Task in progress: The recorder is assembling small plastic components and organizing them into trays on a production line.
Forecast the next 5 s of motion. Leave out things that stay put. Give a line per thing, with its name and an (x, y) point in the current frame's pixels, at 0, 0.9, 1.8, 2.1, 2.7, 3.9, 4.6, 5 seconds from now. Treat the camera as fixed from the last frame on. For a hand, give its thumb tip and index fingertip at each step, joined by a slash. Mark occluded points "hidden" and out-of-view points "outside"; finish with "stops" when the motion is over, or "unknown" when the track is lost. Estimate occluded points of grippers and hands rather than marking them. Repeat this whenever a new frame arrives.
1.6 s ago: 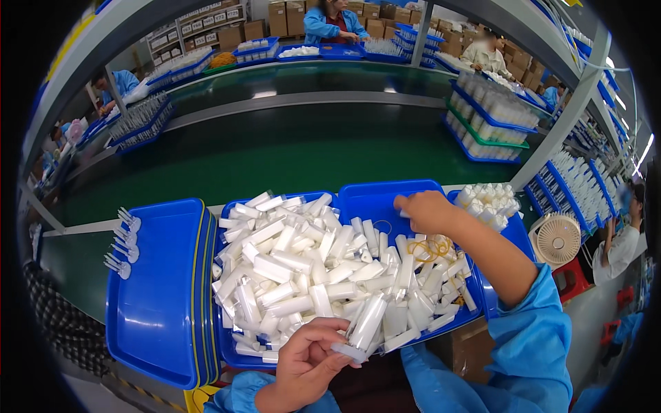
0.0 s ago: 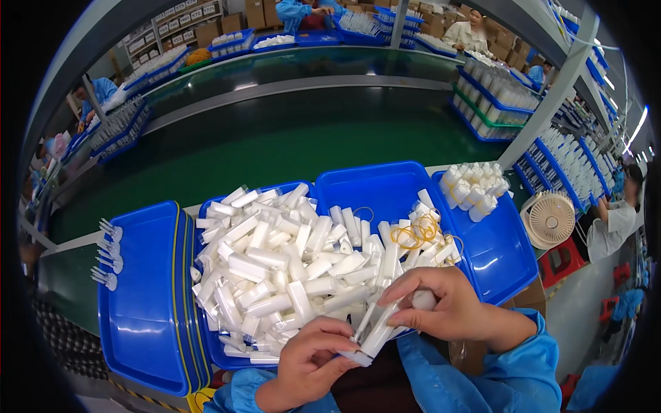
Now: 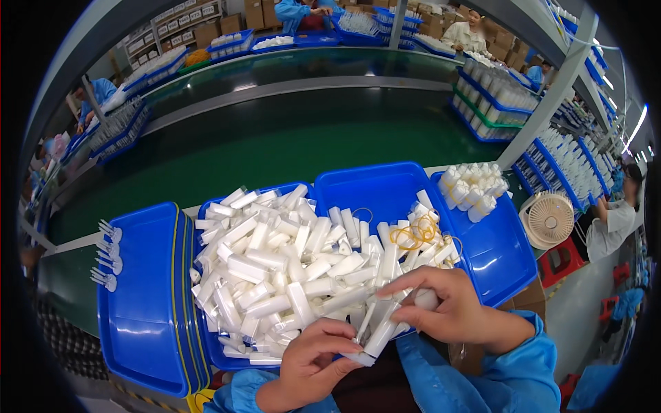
white pronged plastic holder with tubes: (370, 340) (387, 347) (354, 368) (327, 347) (357, 335) (327, 335) (335, 329) (350, 331)
white translucent plastic tube: (426, 299) (414, 296) (362, 359) (335, 334) (366, 329) hidden hidden hidden
white translucent plastic tube: hidden hidden hidden hidden (360, 270) (329, 328) hidden hidden
white translucent plastic tube: hidden hidden hidden hidden hidden hidden (336, 242) (351, 272)
left hand: (357, 363)/(358, 347) (372, 370)/(383, 368) (343, 383)/(337, 376) (319, 370)/(313, 365) (348, 362)/(352, 360) (321, 365)/(308, 357) (333, 361)/(330, 355) (346, 359)/(346, 356)
right hand: (398, 309)/(398, 292) (424, 270)/(400, 246) (368, 347)/(344, 322) (332, 245)/(317, 241) (359, 254)/(333, 225) (325, 273)/(299, 248) (339, 240)/(324, 227) (349, 257)/(325, 233)

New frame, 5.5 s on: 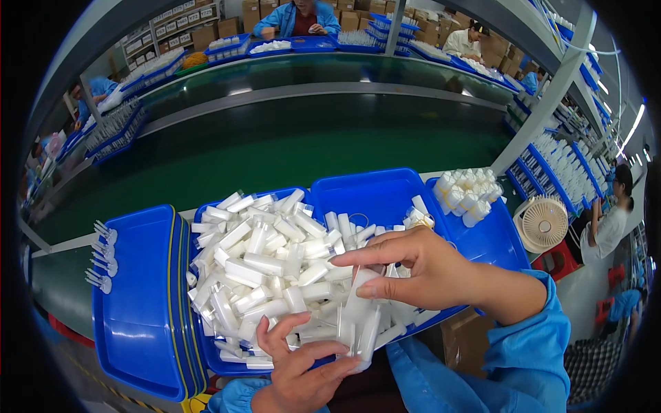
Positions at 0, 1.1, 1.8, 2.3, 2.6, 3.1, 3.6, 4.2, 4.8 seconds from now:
white pronged plastic holder with tubes: (357, 339) (392, 374) hidden hidden hidden hidden hidden hidden (492, 264)
left hand: (352, 367)/(353, 365) outside/(402, 361) (369, 387)/(362, 365) outside (370, 383)/(363, 368) (343, 399)/(286, 332) (362, 389)/(354, 354) (354, 404)/(360, 378) (339, 412)/(360, 374)
right hand: (364, 290)/(337, 259) (398, 397)/(381, 377) (441, 232)/(444, 229) (405, 389)/(397, 388) (432, 410)/(368, 395) (401, 381)/(367, 377) (369, 404)/(366, 378) outside/(363, 412) (492, 268)/(495, 254)

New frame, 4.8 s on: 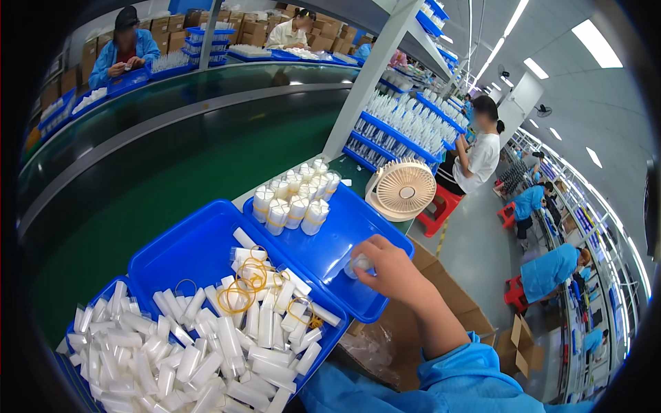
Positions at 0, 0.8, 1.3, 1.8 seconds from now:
white pronged plastic holder with tubes: (358, 265) (356, 266) (355, 267) (365, 228)
right hand: (360, 269)/(356, 253) (354, 273)/(352, 248) (355, 274)/(353, 250) (362, 232)/(369, 212)

